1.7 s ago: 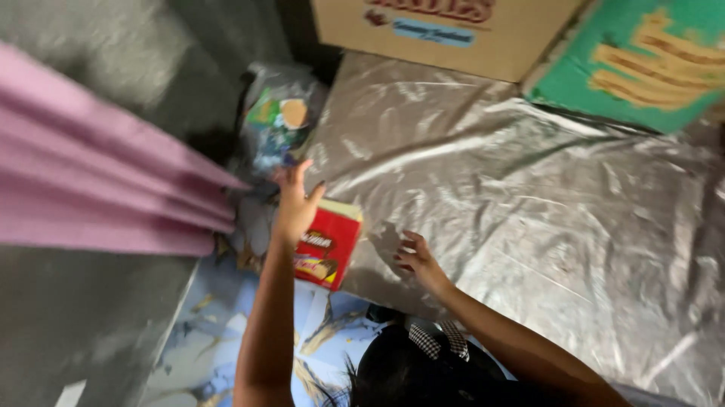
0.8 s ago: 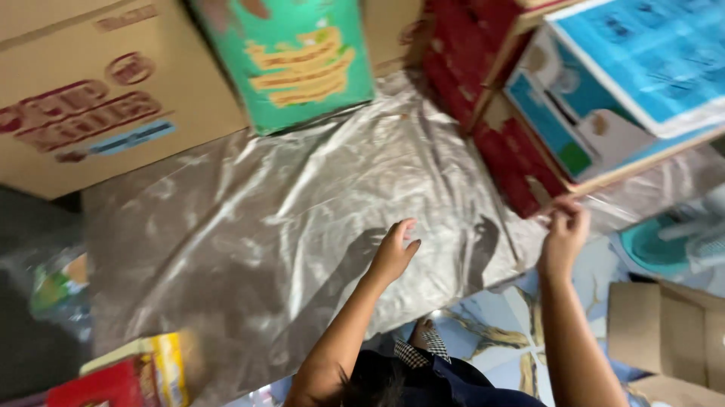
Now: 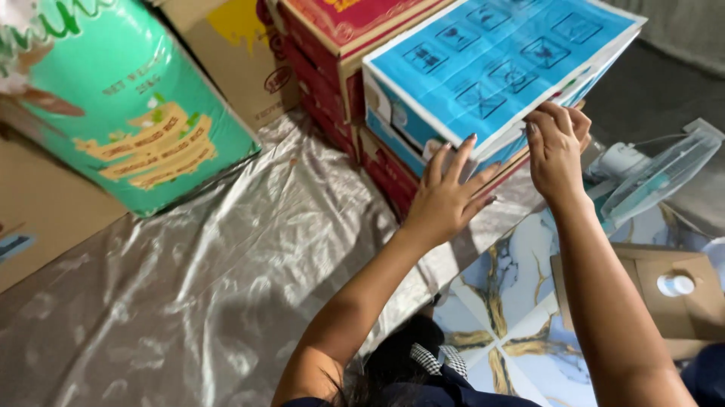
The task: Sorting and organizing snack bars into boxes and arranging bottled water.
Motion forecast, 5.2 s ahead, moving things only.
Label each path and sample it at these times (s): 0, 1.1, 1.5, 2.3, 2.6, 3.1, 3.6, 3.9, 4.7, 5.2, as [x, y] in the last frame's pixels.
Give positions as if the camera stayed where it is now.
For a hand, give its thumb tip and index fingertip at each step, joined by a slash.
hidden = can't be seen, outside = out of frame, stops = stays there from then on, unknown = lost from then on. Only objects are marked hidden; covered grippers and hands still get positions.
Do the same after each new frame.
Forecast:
blue and white cardboard box with lid: [493, 85] [501, 90] [482, 62] [443, 75] [434, 56] stops
small water bottle with blue cap: hidden [457, 102] [457, 102] [457, 102] [457, 102] [461, 95] [486, 63] [525, 39] [262, 244] [204, 307]
small water bottle with blue cap: hidden [484, 81] [484, 81] [484, 81] [484, 81] [484, 70] [491, 70] [522, 29] [285, 184] [232, 274]
left hand: [487, 194]/[497, 163] [447, 38]/[454, 11] outside [343, 52]/[320, 32] [395, 47]/[377, 31] [432, 93]/[415, 75] [436, 56]/[415, 45] [445, 21]/[423, 15] [251, 171]/[216, 167] [212, 270]/[192, 264]
right hand: [533, 126]/[528, 116] [601, 6]/outside outside outside outside [464, 73]/[441, 52] [463, 71]/[445, 51] [476, 20]/outside [275, 148]/[250, 127] [234, 255]/[219, 238]

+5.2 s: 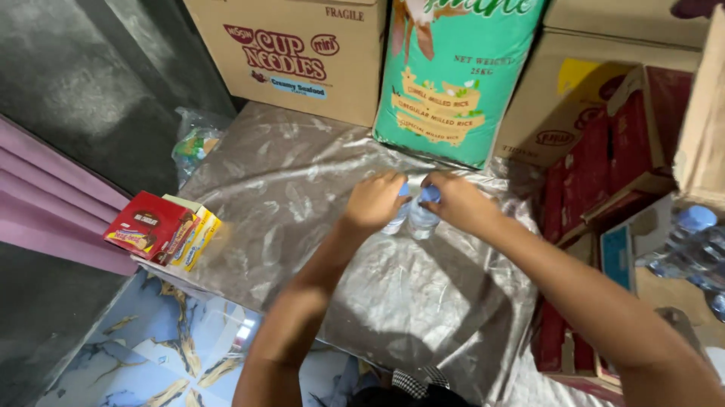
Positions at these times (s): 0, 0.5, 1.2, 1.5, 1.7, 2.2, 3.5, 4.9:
small water bottle with blue cap: [397, 213] [376, 224] [374, 234] [373, 239] [378, 234] [435, 172] [441, 169] [441, 169]
small water bottle with blue cap: [424, 215] [394, 232] [401, 244] [400, 247] [404, 244] [458, 183] [460, 172] [460, 172]
left hand: [407, 199]/[403, 184] [378, 222]/[376, 207] [382, 240]/[371, 210] [381, 249]/[370, 220] [388, 244]/[376, 218] [440, 183]/[432, 156] [444, 190]/[432, 158] outside
right hand: [425, 206]/[430, 188] [393, 227]/[394, 210] [396, 244]/[406, 222] [390, 257]/[404, 227] [394, 254]/[406, 231] [447, 188]/[466, 172] [480, 191]/[491, 171] outside

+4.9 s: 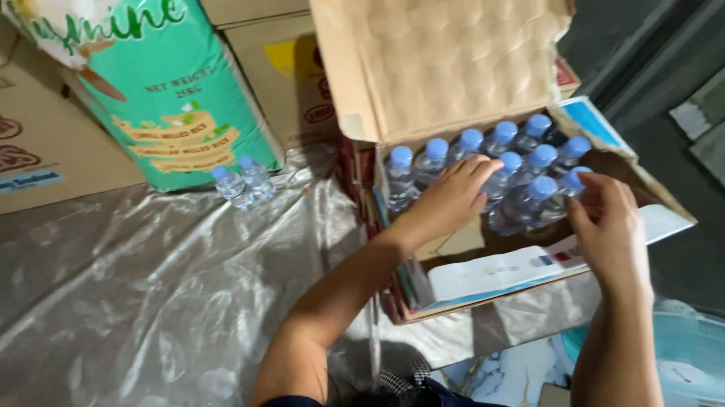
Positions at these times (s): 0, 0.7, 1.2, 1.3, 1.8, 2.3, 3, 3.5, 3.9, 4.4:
small water bottle with blue cap: [498, 179] [486, 198] [491, 192] [496, 184] [449, 181] [312, 202] [294, 149] [306, 137] [307, 138] [293, 133]
small water bottle with blue cap: [521, 207] [528, 223] [533, 213] [535, 207] [509, 216] [343, 225] [315, 155] [332, 136] [322, 138] [318, 132]
left hand: [485, 195]/[501, 162] [493, 202]/[505, 175] [505, 189]/[509, 161] [509, 183]/[514, 154] [469, 188]/[462, 139] [323, 204]/[308, 172] [297, 147]/[289, 128] [303, 137]/[301, 117] [302, 137]/[298, 123] [281, 132]/[281, 112]
right hand: [572, 200]/[582, 175] [532, 222]/[534, 175] [537, 208]/[544, 180] [539, 204]/[545, 176] [514, 201]/[527, 160] [344, 212]/[343, 179] [320, 147]/[317, 125] [336, 127]/[331, 114] [326, 134]/[325, 118] [322, 129]/[324, 109]

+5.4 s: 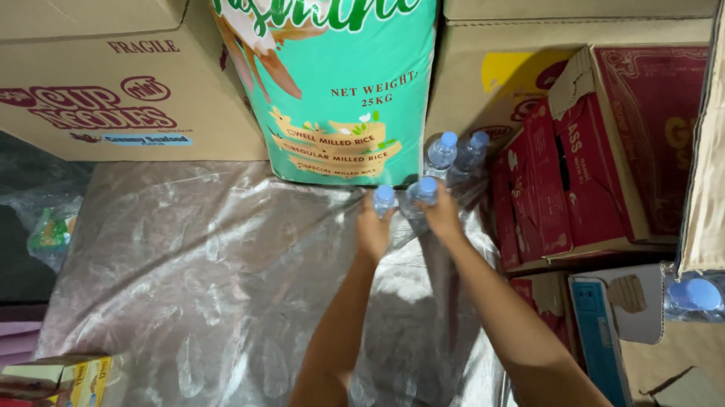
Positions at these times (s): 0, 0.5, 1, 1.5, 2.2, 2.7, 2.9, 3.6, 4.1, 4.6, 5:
small water bottle with blue cap: [384, 203] [440, 183] [445, 178] [441, 180] [435, 186] stops
small water bottle with blue cap: [419, 200] [468, 186] [470, 182] [468, 184] [477, 193] stops
small water bottle with blue cap: [693, 297] [693, 297] [693, 297] [693, 297] [693, 297] [693, 297] [693, 297] [693, 297] [695, 347] outside outside
small water bottle with blue cap: [724, 306] [724, 306] [724, 306] [724, 306] [724, 306] [724, 306] [724, 306] [724, 306] [721, 337] [719, 337] outside
left hand: [393, 209]/[368, 189] [448, 193]/[427, 172] [452, 189]/[431, 164] [448, 195]/[426, 158] [466, 246]/[456, 211] [589, 321]/[610, 289] [657, 351]/[702, 326] [684, 327]/[706, 291] [685, 339]/[706, 312] [715, 346]/outside outside
right hand: [413, 203]/[425, 179] [458, 186]/[478, 167] [460, 185]/[479, 166] [455, 187]/[476, 164] [482, 241]/[494, 213] [641, 404]/[672, 374] outside outside outside outside outside

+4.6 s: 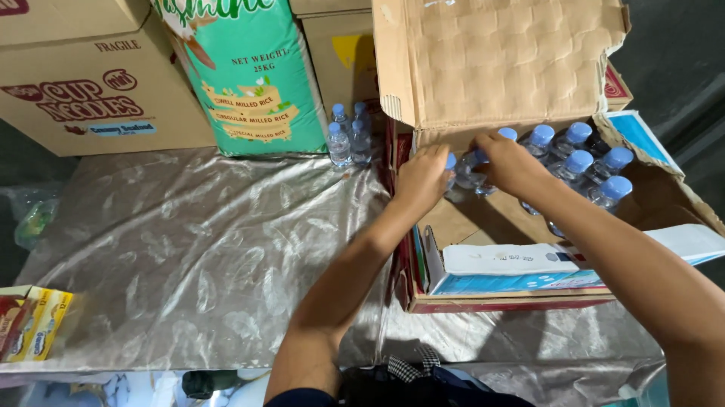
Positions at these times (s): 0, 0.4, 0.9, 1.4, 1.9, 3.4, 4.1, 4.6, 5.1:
small water bottle with blue cap: [447, 175] [449, 155] [325, 141] [275, 157] [288, 152] [290, 153] [280, 161] stops
small water bottle with blue cap: [467, 176] [485, 164] [365, 149] [311, 152] [310, 153] [305, 148] [304, 155] stops
left hand: [450, 173]/[447, 156] [461, 140]/[454, 110] [339, 122]/[319, 90] [283, 151]/[271, 130] [291, 153]/[284, 135] [293, 153]/[286, 133] [307, 152]/[306, 131] [365, 144]/[368, 127] [504, 164]/[521, 149]
right hand: [480, 172]/[474, 149] [490, 145]/[497, 123] [361, 130]/[367, 103] [316, 142]/[310, 122] [314, 144]/[308, 130] [315, 142]/[307, 124] [311, 159]/[307, 149] [389, 168]/[390, 152] [574, 174]/[584, 157]

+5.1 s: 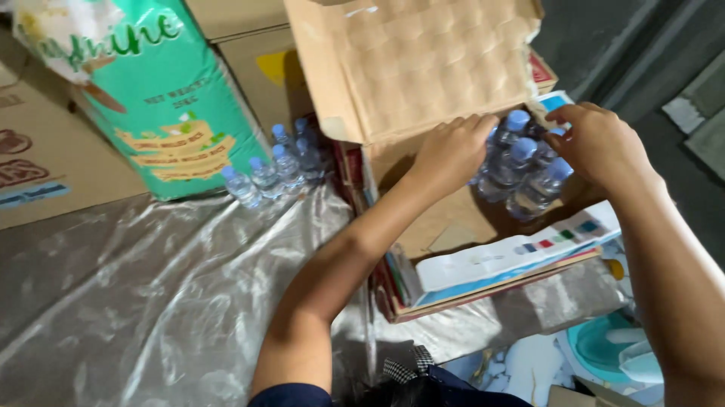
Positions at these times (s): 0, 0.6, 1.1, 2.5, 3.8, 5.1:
small water bottle with blue cap: [506, 170] [503, 182] [499, 179] [262, 176] [302, 170] [276, 159]
small water bottle with blue cap: [539, 189] [535, 191] [530, 189] [313, 164] [321, 164] [296, 152]
left hand: [479, 139]/[493, 121] [519, 157]/[532, 148] [505, 156]/[514, 153] [265, 150]/[252, 111] [300, 170]/[301, 154] [293, 173]/[292, 158]
right hand: [543, 137]/[548, 120] [551, 172]/[556, 153] [547, 179]/[541, 155] [313, 147]/[305, 118] [328, 156]/[319, 148] [303, 169]/[300, 163]

